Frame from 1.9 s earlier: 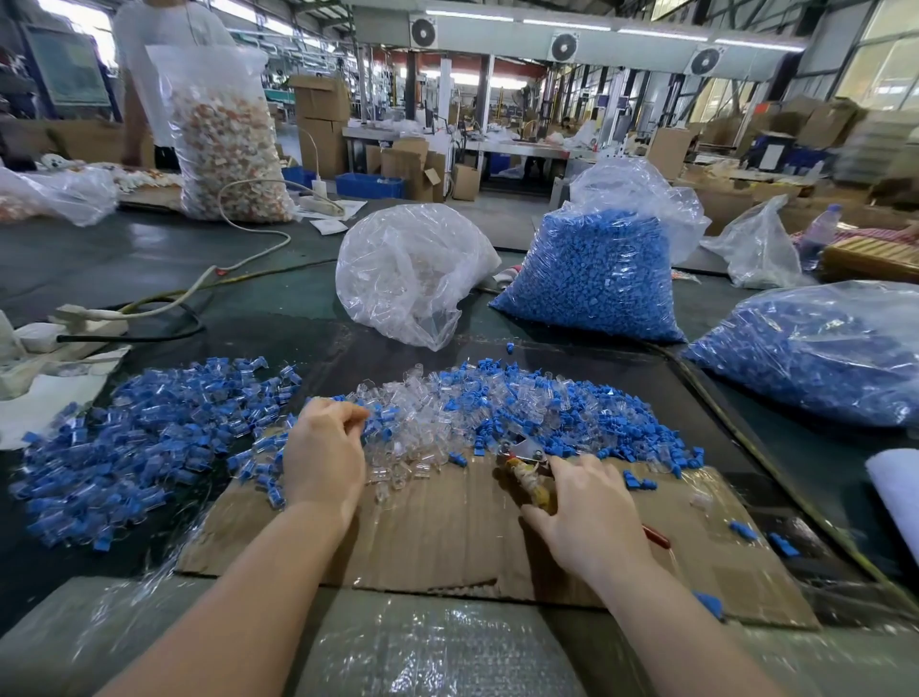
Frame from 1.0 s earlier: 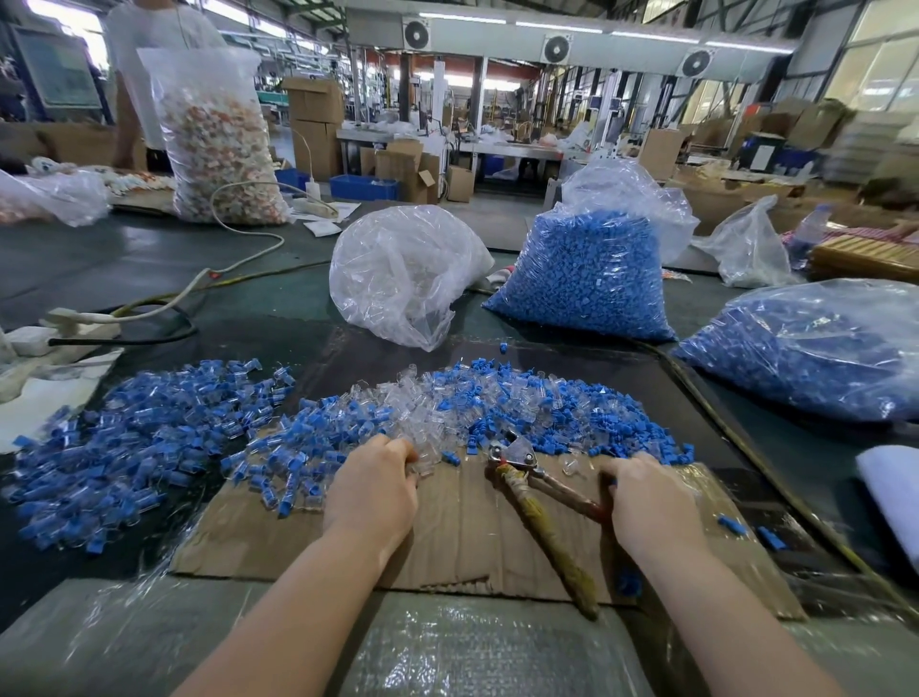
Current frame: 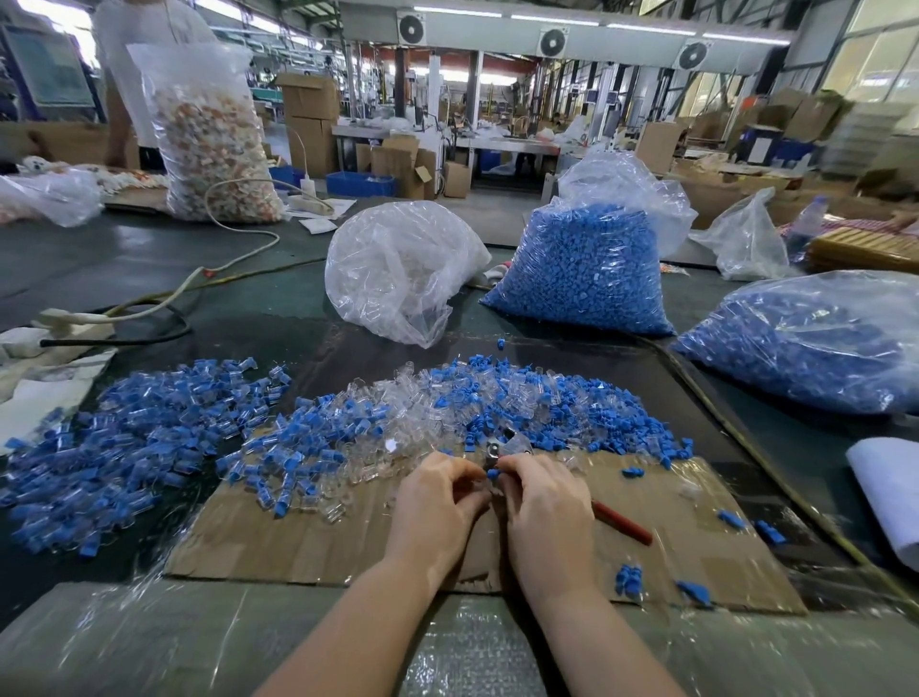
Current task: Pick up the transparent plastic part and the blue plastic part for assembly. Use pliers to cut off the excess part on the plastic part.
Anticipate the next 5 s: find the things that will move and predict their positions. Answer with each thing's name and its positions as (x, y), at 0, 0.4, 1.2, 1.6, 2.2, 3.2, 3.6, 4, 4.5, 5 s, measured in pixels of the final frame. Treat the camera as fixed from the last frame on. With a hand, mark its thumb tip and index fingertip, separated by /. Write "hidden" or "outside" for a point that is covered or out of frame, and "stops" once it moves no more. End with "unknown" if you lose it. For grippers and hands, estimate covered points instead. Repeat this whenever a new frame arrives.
pliers with red and taped handles: (514, 448) (514, 448) (514, 448) (514, 448) (514, 448) (514, 448) (514, 448) (514, 448) (514, 448) (528, 481)
small blue plastic part: (492, 473) (493, 475) (492, 480) (488, 478) (483, 483) (480, 484) (480, 486) (481, 487) (480, 486) (473, 468)
left hand: (490, 487)/(487, 466) (481, 469)/(482, 466) (455, 476)/(470, 458) (465, 481)/(466, 448) (473, 481)/(483, 476) (473, 479)/(483, 475) (468, 482)/(480, 476) (473, 482)/(484, 477) (471, 480)/(480, 477) (463, 467)/(468, 462)
right hand: (504, 480)/(495, 471) (505, 482)/(494, 475) (506, 487)/(494, 482) (499, 481)/(496, 488) (483, 495)/(496, 509) (478, 493)/(488, 499) (473, 501)/(473, 475) (469, 499)/(475, 482) (474, 494)/(479, 473) (532, 487)/(556, 451)

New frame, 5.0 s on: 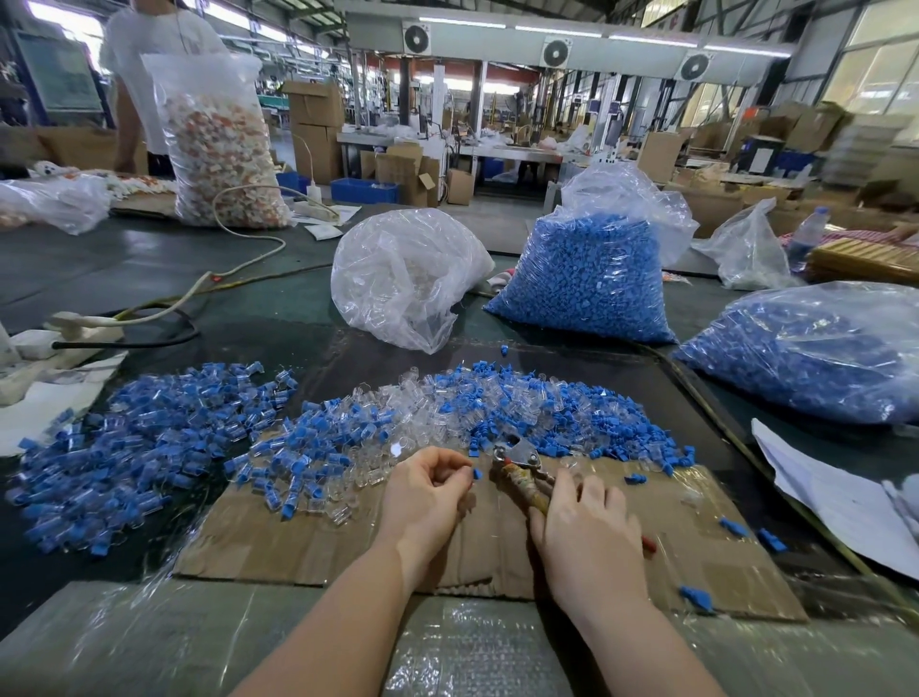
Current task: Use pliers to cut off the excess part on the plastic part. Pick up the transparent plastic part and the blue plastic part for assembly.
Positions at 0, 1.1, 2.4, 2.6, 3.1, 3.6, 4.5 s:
pliers with red and taped handles: (531, 486) (515, 489) (529, 485) (524, 485) (511, 459) stops
small blue plastic part: (477, 473) (458, 447) hidden hidden hidden hidden hidden
small transparent plastic part: (470, 470) (452, 444) hidden hidden hidden hidden hidden
left hand: (467, 472)/(473, 466) (444, 436)/(448, 432) (335, 410)/(341, 401) (347, 429)/(348, 405) (423, 463)/(419, 460) (457, 458)/(454, 460) (523, 514)/(512, 487)
right hand: (535, 492)/(559, 456) (514, 528)/(496, 518) (513, 498)/(538, 442) (509, 497)/(537, 438) (564, 464)/(568, 445) (614, 462)/(604, 466) (530, 472)/(521, 467)

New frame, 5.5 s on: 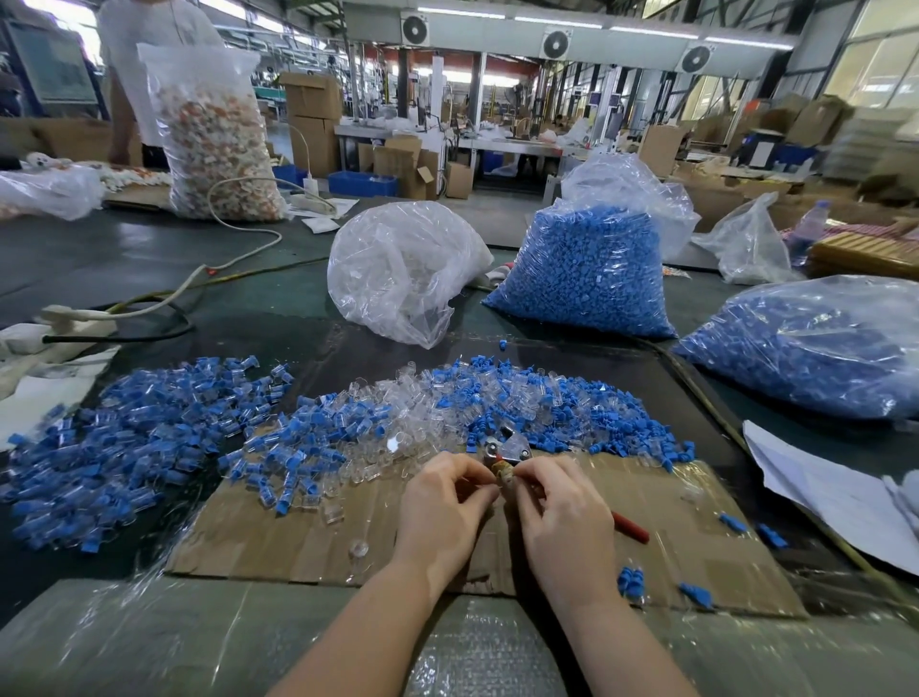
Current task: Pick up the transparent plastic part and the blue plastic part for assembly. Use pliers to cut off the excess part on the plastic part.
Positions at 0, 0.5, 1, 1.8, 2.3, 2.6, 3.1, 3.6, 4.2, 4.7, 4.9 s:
pliers with red and taped handles: (508, 460) (508, 460) (508, 460) (508, 460) (525, 486) (524, 477) (525, 482) (530, 482) (527, 485) (533, 475) (521, 481)
small blue plastic part: (506, 475) (497, 479) (497, 482) (499, 481) (493, 472) (483, 460) (470, 433) (473, 434) (473, 440) hidden hidden
small transparent plastic part: hidden (490, 475) (491, 479) (492, 478) (487, 468) (476, 456) (464, 433) (467, 434) hidden hidden hidden
left hand: (496, 485)/(498, 481) (484, 478)/(493, 470) (490, 482)/(499, 475) (491, 476)/(499, 471) (487, 473)/(491, 469) (475, 463)/(478, 457) (460, 436)/(463, 433) (461, 435)/(464, 430) (463, 445)/(468, 438) (376, 400)/(383, 393) (341, 405)/(347, 391)
right hand: (515, 480)/(513, 482) (505, 478)/(505, 485) (502, 480)/(503, 491) (496, 487)/(485, 472) (510, 498)/(569, 449) (524, 487)/(551, 447) (512, 487)/(533, 515) (522, 515)/(517, 516) (529, 507)/(530, 515) (528, 489)/(527, 457) (506, 499)/(530, 437)

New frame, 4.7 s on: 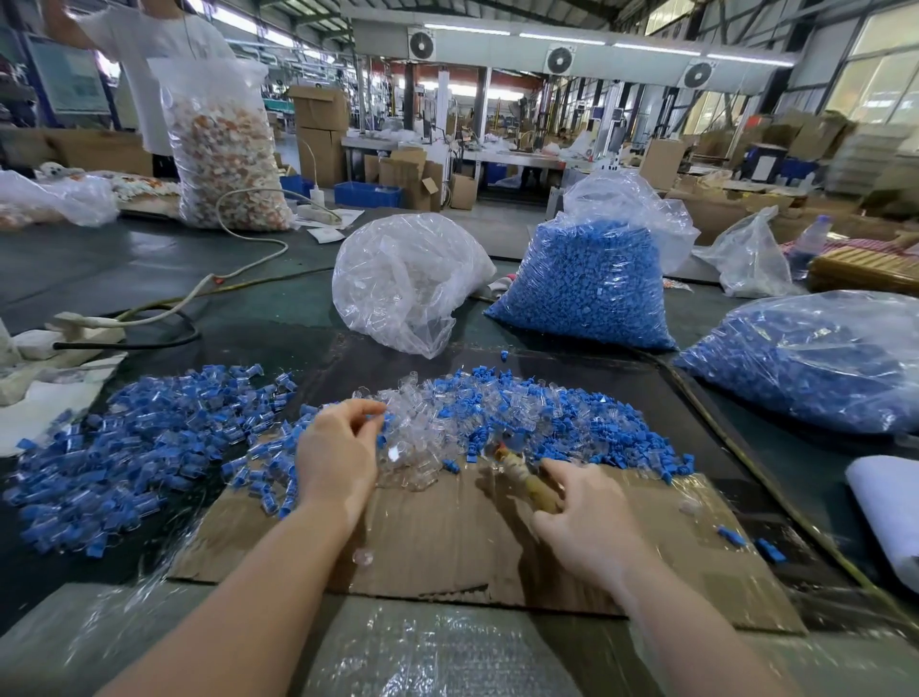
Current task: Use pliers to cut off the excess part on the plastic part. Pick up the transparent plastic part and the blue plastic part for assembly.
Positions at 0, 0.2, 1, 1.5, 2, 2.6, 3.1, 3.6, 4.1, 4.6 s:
pliers with red and taped handles: (531, 486) (519, 492) (529, 505) stops
small blue plastic part: hidden hidden hidden hidden hidden hidden hidden hidden (612, 499) (530, 490)
left hand: (378, 409)/(385, 402) (343, 414)/(349, 400) (431, 511)/(430, 505) (492, 475)/(498, 469) (483, 476)/(498, 470) (488, 483)/(498, 473) stops
right hand: (527, 500)/(526, 467) (505, 510)/(530, 448) (526, 478)/(539, 456) (666, 499)/(656, 489) (656, 507)/(656, 486) (691, 509)/(694, 495) (657, 515)/(656, 499) (603, 578)/(616, 554) (589, 499)/(593, 484) (518, 487)/(514, 486)

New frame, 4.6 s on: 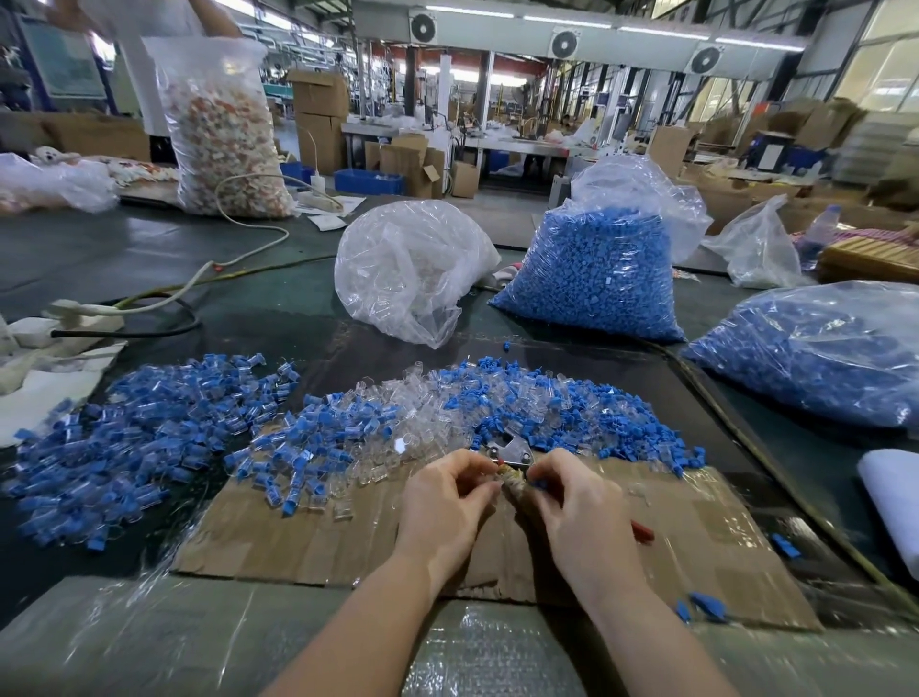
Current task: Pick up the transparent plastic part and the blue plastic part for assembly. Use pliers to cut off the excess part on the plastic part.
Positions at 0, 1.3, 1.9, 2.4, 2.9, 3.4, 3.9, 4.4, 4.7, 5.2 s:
pliers with red and taped handles: (520, 477) (520, 477) (520, 477) (520, 477) (532, 486) (546, 479) (551, 472) (535, 473) stops
small blue plastic part: (540, 484) (504, 484) (506, 487) (504, 484) (488, 460) (478, 433) (494, 447) (478, 425) stops
small transparent plastic part: (500, 477) (497, 480) (498, 483) (497, 480) (481, 455) (472, 431) hidden hidden hidden hidden
left hand: (501, 481)/(508, 469) (496, 478)/(507, 476) (495, 481)/(510, 476) (496, 479)/(503, 475) (478, 461)/(484, 456) (470, 430)/(470, 426) (489, 442)/(496, 411) (466, 424)/(472, 421) stops
right hand: (527, 481)/(524, 479) (499, 489)/(504, 481) (499, 494)/(492, 474) (510, 482)/(524, 445) (527, 489)/(554, 478) (534, 514)/(526, 505) (556, 517)/(528, 494) (550, 519)/(505, 497) (541, 514)/(502, 498) (525, 515)/(505, 486)

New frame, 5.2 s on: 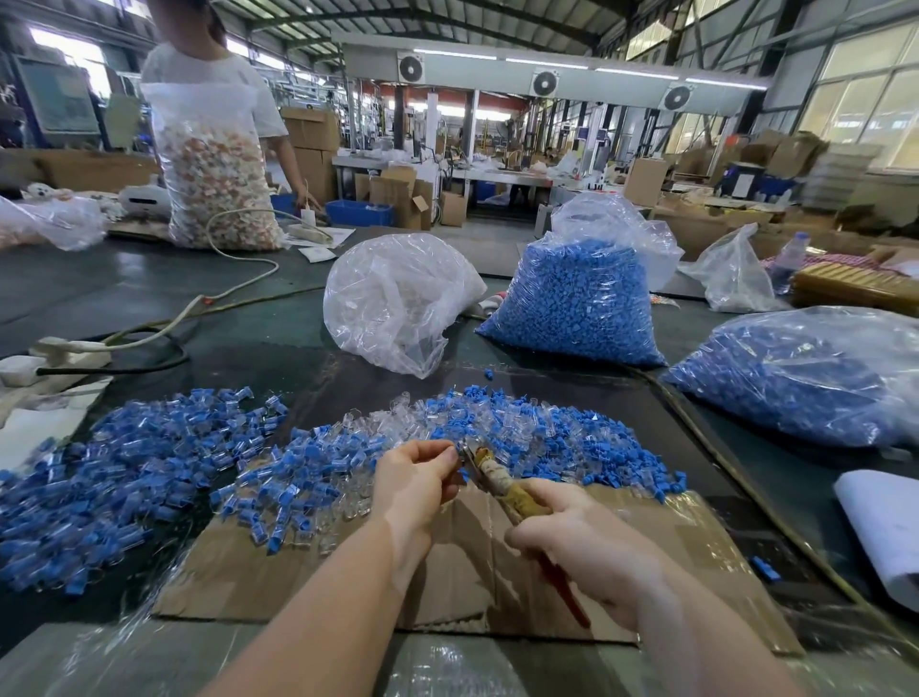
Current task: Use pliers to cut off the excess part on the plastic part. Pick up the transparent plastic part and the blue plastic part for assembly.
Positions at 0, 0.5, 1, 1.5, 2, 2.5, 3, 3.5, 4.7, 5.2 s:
pliers with red and taped handles: (517, 506) (532, 487) (583, 493) (578, 485) (601, 516) stops
small blue plastic part: hidden hidden hidden hidden hidden hidden (486, 500) (470, 493) (463, 502) (465, 502)
left hand: (452, 451)/(458, 446) (423, 447)/(430, 443) (367, 450)/(363, 425) (438, 485)/(446, 439) (458, 492)/(456, 468) (468, 489)/(467, 475) (459, 497)/(465, 485) (443, 490)/(462, 484) (453, 498)/(467, 492) (457, 499)/(464, 492)
right hand: (508, 544)/(488, 517) (528, 523)/(504, 489) (573, 503)/(602, 454) (563, 496)/(596, 455) (503, 494)/(486, 475) (492, 490)/(477, 476) (485, 501)/(484, 497) (474, 497)/(477, 506) (461, 509)/(455, 488) (460, 509)/(456, 487)

